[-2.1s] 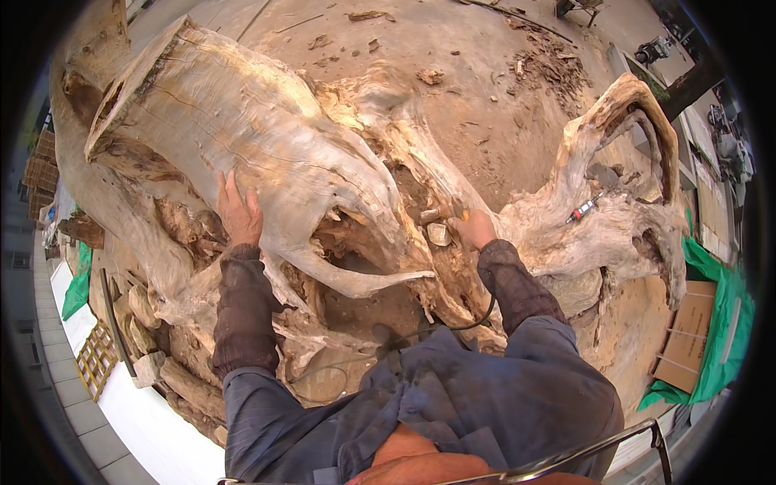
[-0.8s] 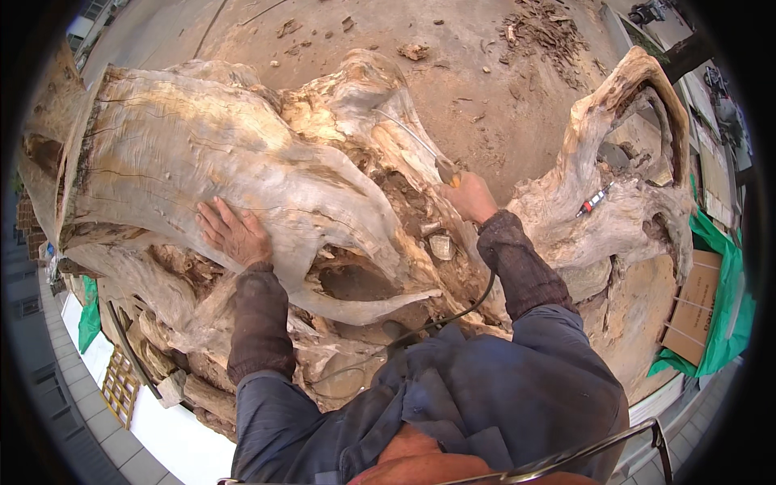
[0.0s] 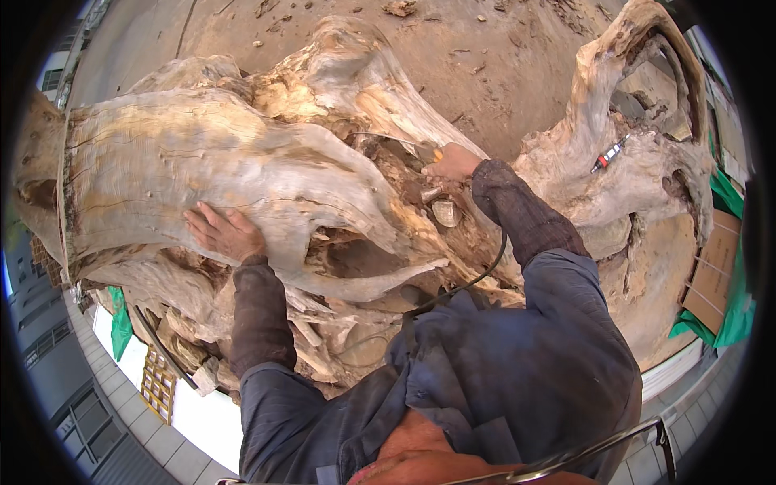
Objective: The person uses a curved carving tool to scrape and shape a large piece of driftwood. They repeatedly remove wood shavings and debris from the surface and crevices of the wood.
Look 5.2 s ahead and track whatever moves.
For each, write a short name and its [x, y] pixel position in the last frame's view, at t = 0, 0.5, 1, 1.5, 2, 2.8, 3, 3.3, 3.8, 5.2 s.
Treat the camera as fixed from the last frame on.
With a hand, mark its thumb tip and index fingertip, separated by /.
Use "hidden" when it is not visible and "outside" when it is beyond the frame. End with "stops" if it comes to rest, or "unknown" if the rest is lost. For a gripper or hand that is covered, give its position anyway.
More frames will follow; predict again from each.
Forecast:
air blow gun with long curved metal nozzle: [424, 152] [433, 175] [454, 202] [496, 219] [493, 223] [508, 242] [517, 262] [501, 272] [495, 261] [448, 257]
left hand: [231, 209]/[201, 201] [229, 211]/[200, 204] [228, 205]/[202, 194] [346, 136]/[351, 135] [346, 135]/[347, 135] [371, 85]/[365, 83] [315, 137]/[311, 124] [296, 161]/[291, 150] [295, 154]/[293, 151] [297, 151]/[295, 152]
right hand: [427, 175]/[448, 171] [434, 199]/[453, 190] [456, 223]/[459, 221] [487, 238]/[490, 238] [485, 239]/[490, 234] [504, 254]/[508, 241] [511, 272]/[514, 261] [499, 287]/[505, 277] [493, 276]/[501, 269] [457, 276]/[465, 273]

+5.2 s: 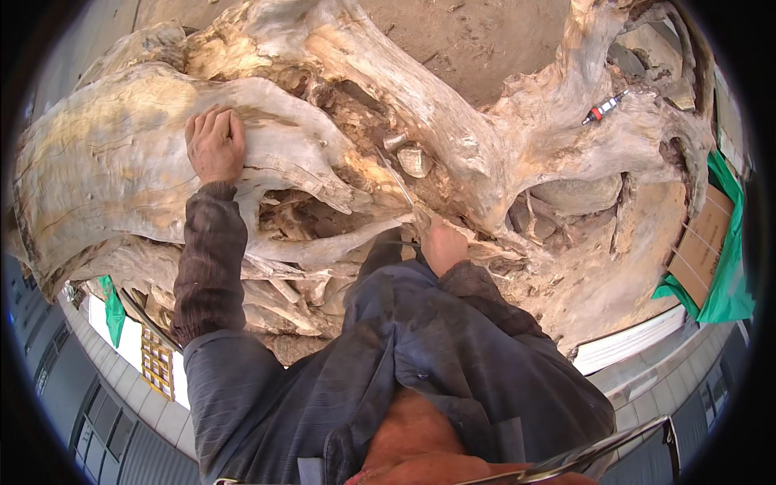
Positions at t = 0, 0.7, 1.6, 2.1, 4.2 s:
air blow gun with long curved metal nozzle: [418, 212] [416, 220] [420, 217] [479, 238] [439, 209]
right hand: [428, 233]/[437, 230] [431, 238]/[437, 235] [425, 233]/[435, 229] [470, 253]/[480, 246] [438, 221]/[451, 223]

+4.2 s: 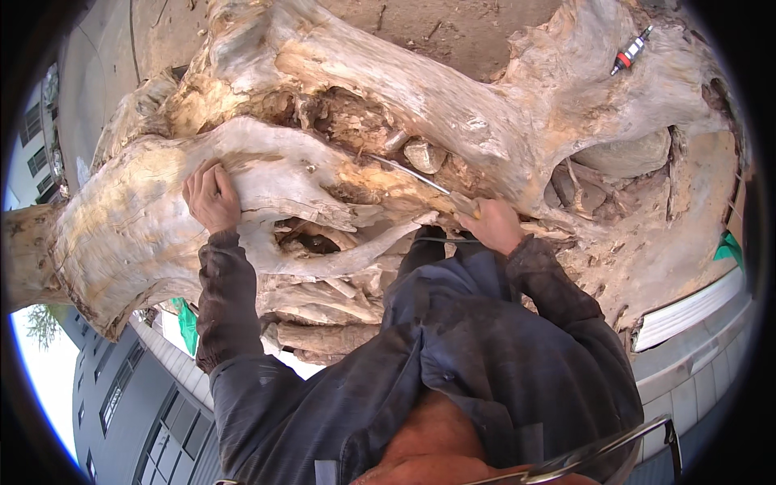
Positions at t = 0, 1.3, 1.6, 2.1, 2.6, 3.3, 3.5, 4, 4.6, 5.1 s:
air blow gun with long curved metal nozzle: [460, 201] [402, 156] [404, 152] [400, 155] [394, 150] [378, 147] [382, 142] [409, 160] [402, 163] [400, 161]
right hand: [458, 216]/[476, 215] [407, 173]/[424, 173] [408, 171]/[428, 169] [409, 170]/[430, 170] [398, 165]/[420, 163] [385, 162]/[404, 159] [387, 163]/[409, 159] [411, 177]/[433, 176] [407, 173]/[426, 172] [404, 173]/[420, 168]

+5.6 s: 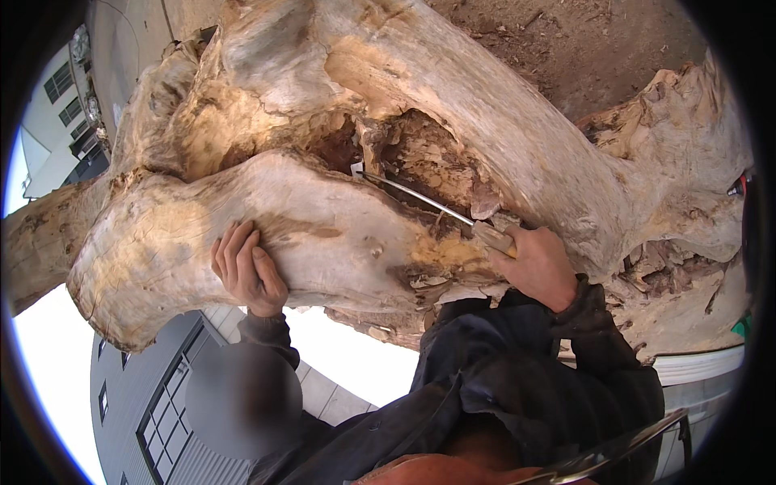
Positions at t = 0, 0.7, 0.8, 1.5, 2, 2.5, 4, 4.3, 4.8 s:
air blow gun with long curved metal nozzle: [486, 233] [489, 220] [494, 222] [484, 231] [482, 243] [503, 222] [510, 172] stops
left hand: [255, 248]/[257, 233] [255, 249]/[257, 233] [256, 249]/[257, 233] [255, 245]/[258, 233] [256, 245]/[258, 234] [258, 245]/[259, 234] [349, 159]/[343, 136] [343, 148]/[341, 132] [339, 140]/[336, 136]
right hand: [489, 248]/[509, 248] [497, 246]/[507, 230] [500, 244]/[508, 228] [485, 246]/[509, 248] [487, 259]/[511, 261] [503, 247]/[512, 236] [506, 202]/[511, 194] [505, 202]/[513, 190] [505, 198]/[507, 185]

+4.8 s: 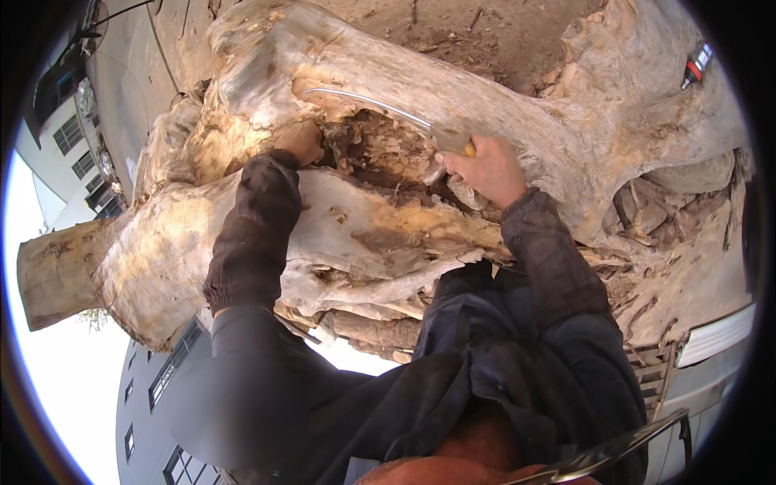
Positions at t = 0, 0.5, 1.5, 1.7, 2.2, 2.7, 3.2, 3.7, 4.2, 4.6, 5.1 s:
air blow gun with long curved metal nozzle: [444, 135] [455, 152] [482, 144] [494, 157] [497, 178] [520, 189] [525, 193] [523, 193] [513, 176] [520, 141] [518, 306]
left hand: [316, 148]/[314, 146] [234, 197]/[223, 186] [237, 215]/[240, 209] [236, 215]/[239, 207] [227, 223]/[229, 213] [220, 230]/[222, 222] [218, 231]/[215, 226] [217, 236]/[214, 227] [224, 232]/[222, 219] [232, 217]/[223, 209] [251, 250]/[245, 241]
right hand: [447, 158]/[452, 150] [461, 170]/[468, 163] [482, 162]/[496, 152] [496, 173]/[509, 165] [503, 192]/[523, 176] [525, 204]/[535, 182] [518, 204]/[533, 189] [512, 201]/[531, 188] [517, 186]/[522, 168] [520, 158]/[534, 161] [511, 326]/[520, 296]

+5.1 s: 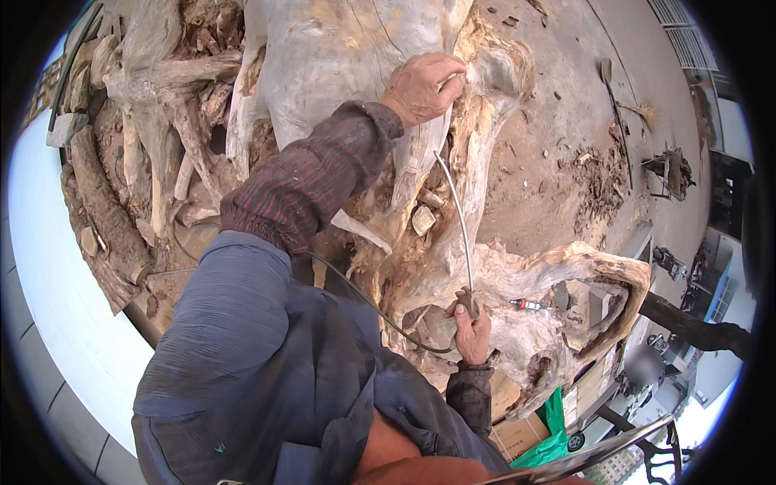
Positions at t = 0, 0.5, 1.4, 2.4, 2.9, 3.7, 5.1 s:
air blow gun with long curved metal nozzle: [469, 297] [407, 278] [386, 239] [384, 241] [389, 239] [388, 238] [437, 322]
left hand: [455, 85]/[456, 74] [255, 262]/[258, 261] [252, 270]/[257, 268] [264, 260]/[270, 258] [257, 264]/[262, 262] [269, 245]/[277, 239] [394, 170]/[395, 167]
right hand: [460, 304]/[457, 295] [395, 299]/[412, 280] [373, 253]/[398, 264] [368, 258]/[393, 265] [372, 251]/[396, 262] [370, 251]/[397, 268] [417, 326]/[426, 321]

